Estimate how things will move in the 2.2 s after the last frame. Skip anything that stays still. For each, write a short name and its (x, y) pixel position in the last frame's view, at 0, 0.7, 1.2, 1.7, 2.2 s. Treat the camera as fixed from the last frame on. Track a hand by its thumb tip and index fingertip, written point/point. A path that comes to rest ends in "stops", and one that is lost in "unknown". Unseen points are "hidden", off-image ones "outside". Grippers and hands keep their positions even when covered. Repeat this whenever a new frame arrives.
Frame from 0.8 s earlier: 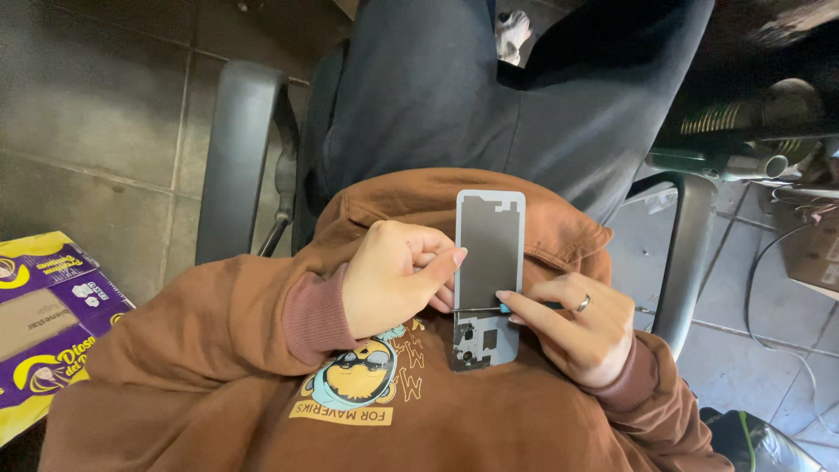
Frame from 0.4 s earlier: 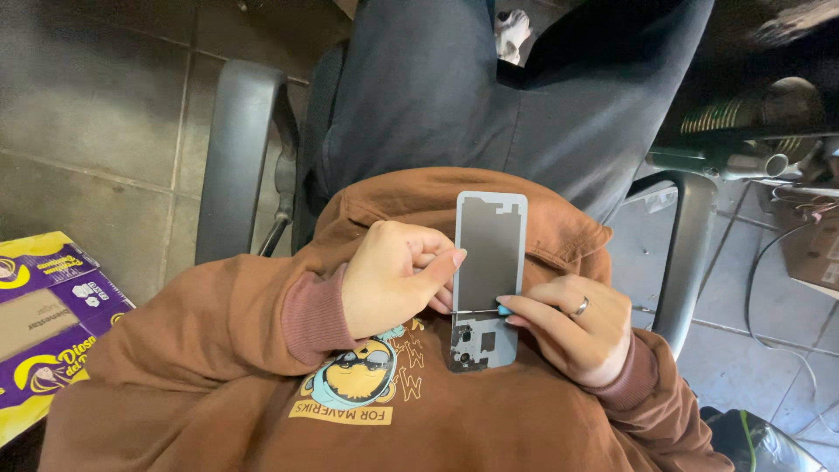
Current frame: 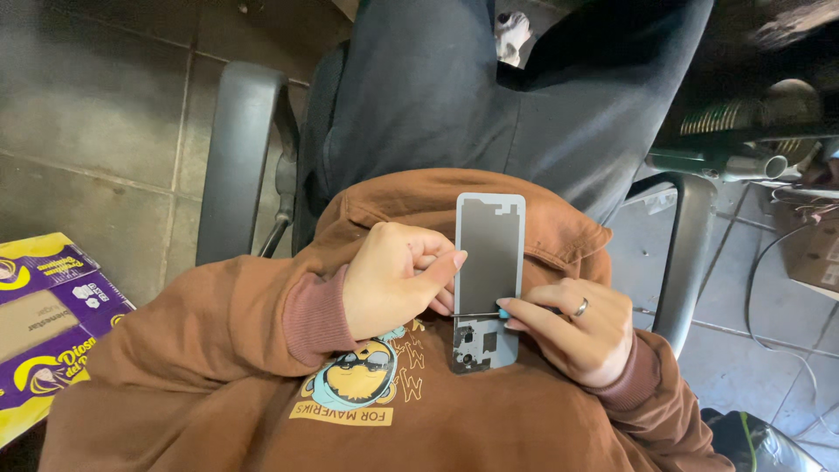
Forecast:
light blue phone back cover: (489, 281) (495, 275) (614, 194) (714, 91) (748, 43)
precision screwdriver with teal-tipped handle: (505, 313) (509, 311) (581, 234) (694, 150) (716, 115)
left hand: (464, 256)/(457, 287) (471, 250)/(464, 281) (558, 285)/(588, 180) (656, 182)/(665, 173) (690, 142)/(698, 136)
right hand: (515, 311)/(506, 301) (503, 322)/(514, 301) (585, 236)/(596, 229) (692, 153)/(717, 147) (716, 122)/(735, 107)

